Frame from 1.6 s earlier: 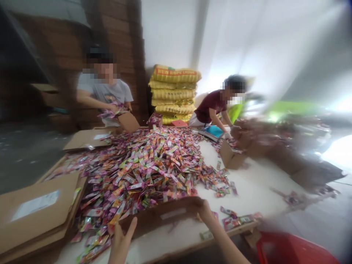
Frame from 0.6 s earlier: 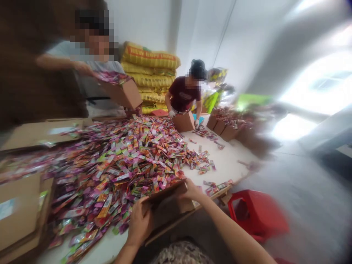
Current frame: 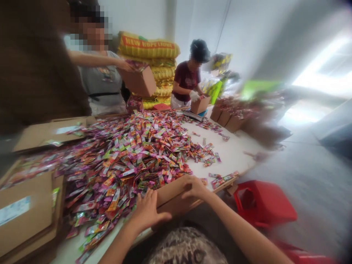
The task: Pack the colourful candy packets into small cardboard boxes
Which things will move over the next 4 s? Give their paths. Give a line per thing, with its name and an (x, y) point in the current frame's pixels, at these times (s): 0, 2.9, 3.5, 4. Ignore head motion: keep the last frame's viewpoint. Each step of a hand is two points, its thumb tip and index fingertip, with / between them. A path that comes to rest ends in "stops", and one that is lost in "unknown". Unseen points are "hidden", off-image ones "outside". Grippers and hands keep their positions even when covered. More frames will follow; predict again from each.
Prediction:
small brown cardboard box: (173, 199) (184, 172) (196, 164) (188, 164)
bunch of colourful candy packets: hidden (186, 162) (195, 158) (190, 164)
left hand: (165, 210)/(158, 194) (180, 171)/(160, 164) (179, 163)/(177, 155) (182, 171)/(180, 161)
right hand: (182, 200)/(183, 187) (185, 160)/(178, 156) (212, 147)/(217, 150) (186, 140)/(185, 138)

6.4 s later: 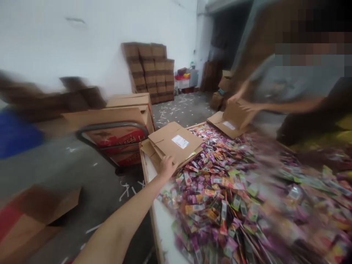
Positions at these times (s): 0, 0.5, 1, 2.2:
small brown cardboard box: (175, 143) (181, 156) (191, 178) outside

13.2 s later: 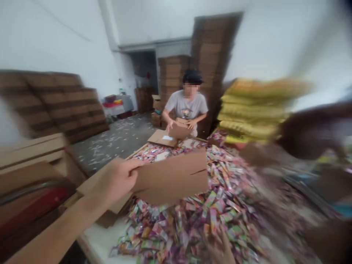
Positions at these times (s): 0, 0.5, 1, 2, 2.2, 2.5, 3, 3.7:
small brown cardboard box: (169, 178) (205, 245) outside outside outside outside outside outside

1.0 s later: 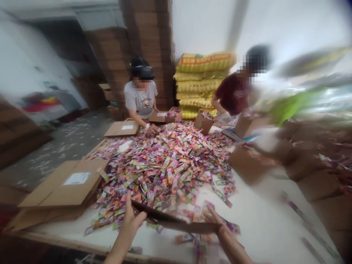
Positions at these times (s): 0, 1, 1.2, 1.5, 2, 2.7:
small brown cardboard box: (175, 221) (167, 225) (166, 230) (159, 230) (169, 223) (166, 227)
left hand: (145, 208)/(131, 192) (157, 220)/(154, 196) (158, 216)/(157, 203) (148, 219)/(154, 210) (158, 233)/(158, 226) (157, 225)/(160, 219)
right hand: (219, 219)/(207, 210) (184, 231)/(188, 217) unknown

